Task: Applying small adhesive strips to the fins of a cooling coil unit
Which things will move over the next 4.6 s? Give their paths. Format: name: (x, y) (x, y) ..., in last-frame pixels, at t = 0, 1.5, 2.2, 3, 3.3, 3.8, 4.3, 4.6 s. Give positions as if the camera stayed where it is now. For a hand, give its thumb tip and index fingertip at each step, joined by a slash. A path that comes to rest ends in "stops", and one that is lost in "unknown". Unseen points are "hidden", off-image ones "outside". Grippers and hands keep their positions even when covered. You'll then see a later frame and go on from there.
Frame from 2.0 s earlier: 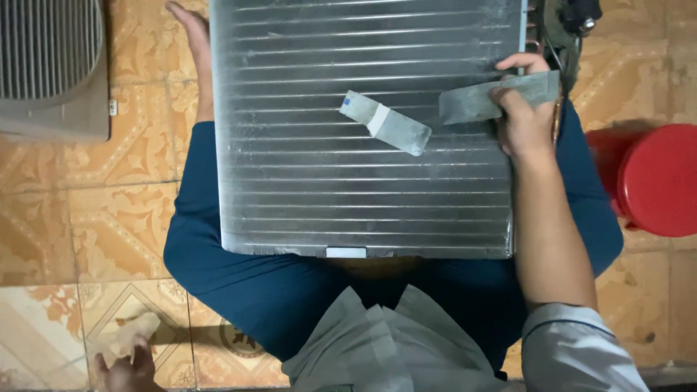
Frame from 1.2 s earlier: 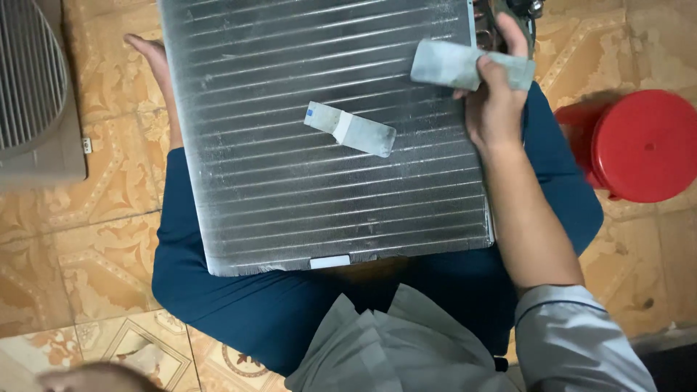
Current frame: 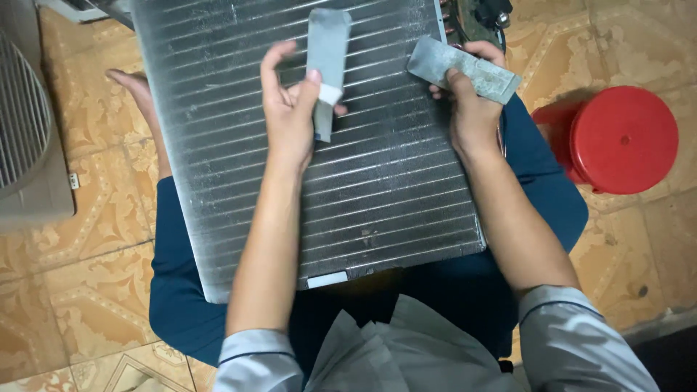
grey metal strip with white band and blue mark: (327, 74) (271, 74) (291, 69) (291, 67) (290, 67) (291, 68) stops
plain worn grey metal strip: (464, 70) (364, 33) (361, 41) stops
left hand: (318, 78)/(294, 47) (270, 70)/(266, 50) (295, 74)/(287, 46) (293, 73)/(286, 43) (293, 72)/(287, 44) (294, 72)/(286, 43) (297, 73)/(293, 45) (298, 76)/(295, 46)
right hand: (453, 78)/(471, 48) (353, 34)/(350, 37) (350, 37)/(350, 42) (348, 38)/(349, 40) (349, 38)/(349, 47) (349, 38)/(349, 50) (348, 37)/(344, 50) (345, 42)/(339, 53)

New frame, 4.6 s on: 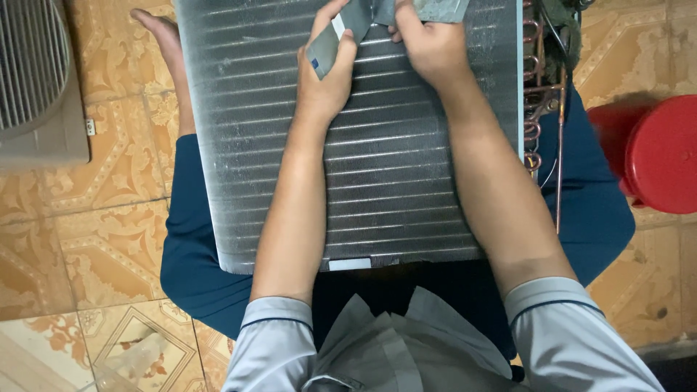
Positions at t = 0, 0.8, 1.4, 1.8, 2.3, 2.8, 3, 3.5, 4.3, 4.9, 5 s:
left hand: (346, 39)/(347, 2) (345, 39)/outside (345, 43)/outside (346, 43)/outside (337, 38)/outside (339, 41)/outside (340, 41)/outside (342, 42)/(343, 0) (344, 43)/outside (341, 42)/(340, 1) (338, 41)/outside
right hand: (403, 3)/(393, 17) outside/(403, 8) (410, 1)/(402, 8) (406, 4)/(396, 17) (412, 1)/(406, 4) (412, 0)/(403, 7) outside/(400, 11) (409, 4)/(402, 14) (410, 6)/(400, 13) (407, 4)/(400, 11) outside/(408, 4)

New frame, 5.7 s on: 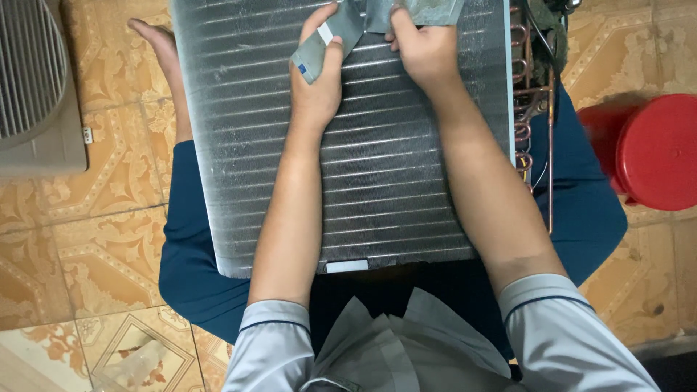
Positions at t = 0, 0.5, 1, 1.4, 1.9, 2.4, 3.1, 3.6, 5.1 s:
grey metal strip with white band and blue mark: (327, 39) (331, 39) (317, 36) (318, 36) (251, 42) (234, 39) (241, 43) (241, 42) (273, 54)
plain worn grey metal strip: (413, 12) (411, 12) (423, 7) (416, 11) (420, 9) (425, 5) (408, 4) (402, 10) (377, 22)
left hand: (335, 47)/(333, 7) (337, 45)/(340, 7) (325, 42)/(321, 5) (325, 42)/(320, 5) (258, 40)/(227, 11) (239, 41)/(218, 12) (244, 44)/(229, 13) (246, 44)/(229, 16) (261, 45)/(282, 30)
right hand: (398, 11)/(391, 19) (397, 11)/(388, 29) (409, 4)/(399, 13) (400, 5)/(393, 15) (400, 3)/(392, 9) (393, 9)/(391, 3) (382, 18)/(396, 3) (389, 14)/(393, 11) (361, 40)/(371, 21)

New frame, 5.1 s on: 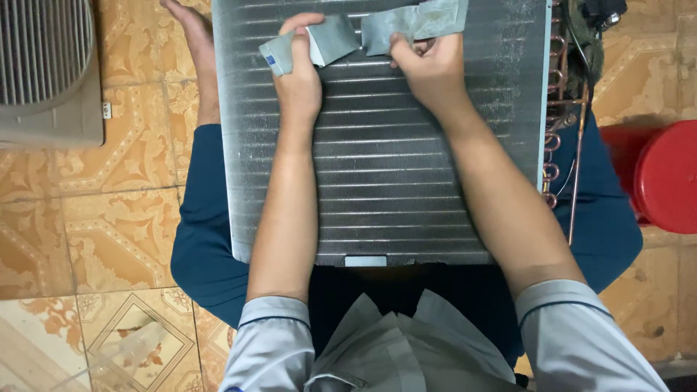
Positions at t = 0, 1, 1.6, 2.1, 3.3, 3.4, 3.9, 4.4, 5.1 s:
left hand: (299, 36)/(321, 22) (303, 42)/(324, 35) stops
right hand: (397, 40)/(409, 22) (387, 49)/(407, 13) (387, 50)/(408, 11) (386, 49)/(407, 15) (377, 54)/(401, 22) stops

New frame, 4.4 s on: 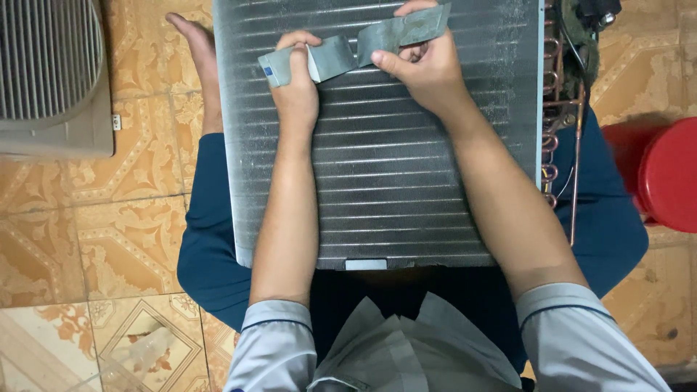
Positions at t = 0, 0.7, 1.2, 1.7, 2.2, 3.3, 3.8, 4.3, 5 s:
grey metal strip with white band and blue mark: (307, 61) (307, 61) (307, 57) (308, 60) (306, 61) (419, 127) (421, 132) (422, 134) (421, 141)
plain worn grey metal strip: (403, 32) (402, 33) (401, 34) (400, 33) (398, 35) (548, 103) (542, 120) (544, 122) (538, 126)
left hand: (300, 51)/(318, 45) (301, 51)/(319, 44) (312, 47)/(317, 31) (315, 50)/(326, 35) (315, 52)/(325, 37) (433, 124)/(446, 123) (436, 142)/(447, 126) (435, 139)/(444, 125) (440, 150)/(439, 140)
right hand: (378, 56)/(398, 16) (376, 59)/(396, 20) (374, 61)/(394, 21) (374, 57)/(392, 21) (372, 61)/(391, 24) (530, 122)/(525, 86) (507, 136)/(522, 102) (514, 147)/(531, 81) (504, 150)/(522, 105)

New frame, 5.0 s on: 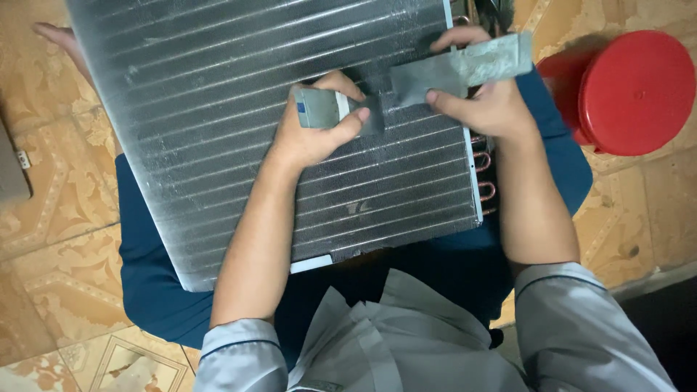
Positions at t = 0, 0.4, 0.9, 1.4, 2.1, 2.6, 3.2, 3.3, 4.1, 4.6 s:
plain worn grey metal strip: (461, 70) (446, 89) (442, 87) (440, 90) (441, 93) (441, 95) (442, 94) (439, 95) (440, 91) (441, 89)
right hand: (433, 103)/(439, 49) (415, 121)/(420, 79) (414, 137)/(419, 78) (411, 140)/(419, 82) (411, 143)/(420, 84) (411, 148)/(420, 89) (408, 147)/(420, 89) (405, 148)/(417, 90) (404, 131)/(418, 79) (406, 132)/(418, 74)

